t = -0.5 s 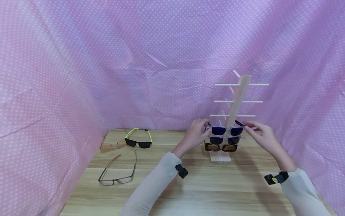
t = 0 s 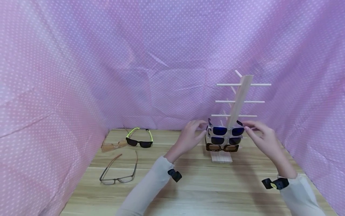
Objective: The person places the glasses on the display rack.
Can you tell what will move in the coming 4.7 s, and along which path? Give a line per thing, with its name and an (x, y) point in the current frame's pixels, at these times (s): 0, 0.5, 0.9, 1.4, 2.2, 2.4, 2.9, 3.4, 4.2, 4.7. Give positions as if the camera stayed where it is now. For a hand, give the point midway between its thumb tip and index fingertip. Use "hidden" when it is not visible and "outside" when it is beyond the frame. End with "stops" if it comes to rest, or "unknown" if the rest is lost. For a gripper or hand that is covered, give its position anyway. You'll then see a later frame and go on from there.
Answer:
left hand: (206, 128) (190, 132) (170, 135) (147, 136) (127, 138) (125, 138) (124, 138) (123, 139) (126, 141) (128, 142)
right hand: (245, 126) (226, 131) (203, 133) (181, 138) (162, 142) (158, 142) (154, 142) (152, 144) stops

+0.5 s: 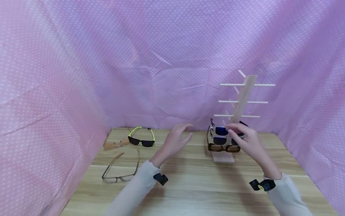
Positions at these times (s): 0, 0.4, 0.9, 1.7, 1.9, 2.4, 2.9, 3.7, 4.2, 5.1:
left hand: (192, 131) (172, 134) (149, 135) (129, 137) (127, 137) (126, 136) (125, 137) (128, 139) (130, 140) (131, 142)
right hand: (228, 130) (205, 133) (183, 137) (164, 141) (160, 141) (156, 141) (154, 143) stops

